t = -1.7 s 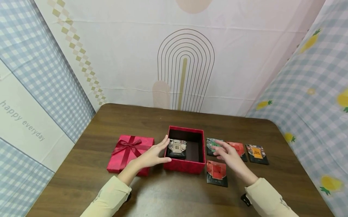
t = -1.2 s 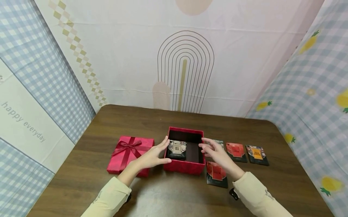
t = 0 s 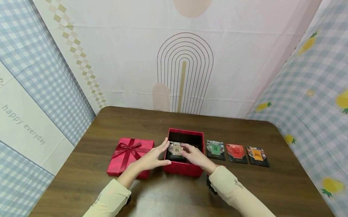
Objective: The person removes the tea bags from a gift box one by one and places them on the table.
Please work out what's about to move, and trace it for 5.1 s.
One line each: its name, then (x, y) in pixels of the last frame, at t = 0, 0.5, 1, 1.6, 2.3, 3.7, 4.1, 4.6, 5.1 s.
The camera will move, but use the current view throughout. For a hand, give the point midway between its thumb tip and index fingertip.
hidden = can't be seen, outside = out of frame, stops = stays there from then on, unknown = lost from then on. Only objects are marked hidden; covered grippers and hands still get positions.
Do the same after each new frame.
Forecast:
beige-label tea bag: (176, 151) (176, 150) (176, 150) (175, 147) (175, 144) (197, 143) (208, 146) (220, 150) (227, 155)
right hand: (181, 148) (181, 153) (181, 152) (180, 147) (177, 146) (204, 143) (215, 147) (226, 150) (234, 154)

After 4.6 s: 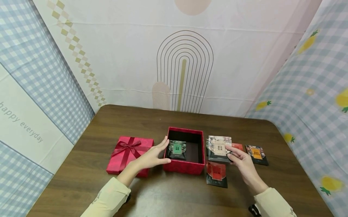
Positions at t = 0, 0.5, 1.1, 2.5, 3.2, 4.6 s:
beige-label tea bag: (220, 149) (227, 154) (236, 161) (242, 175) stops
right hand: (226, 149) (233, 153) (242, 160) (249, 175) (246, 178) (250, 168)

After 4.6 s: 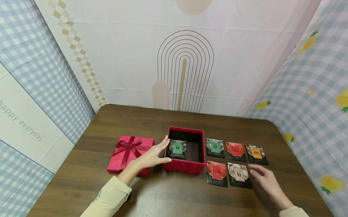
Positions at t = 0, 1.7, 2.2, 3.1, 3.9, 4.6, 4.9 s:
right hand: (250, 167) (200, 141) (190, 142) (181, 146) (182, 150) (178, 146) (177, 147)

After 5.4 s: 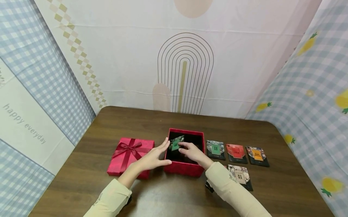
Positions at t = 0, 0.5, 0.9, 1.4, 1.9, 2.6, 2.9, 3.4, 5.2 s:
green-label tea bag: (177, 145) (177, 142) (178, 141) (182, 141) (192, 141) (212, 147) (217, 149) (227, 153) hidden
right hand: (179, 147) (181, 146) (183, 145) (187, 145) (198, 144) (219, 150) (223, 151) (232, 154) unknown

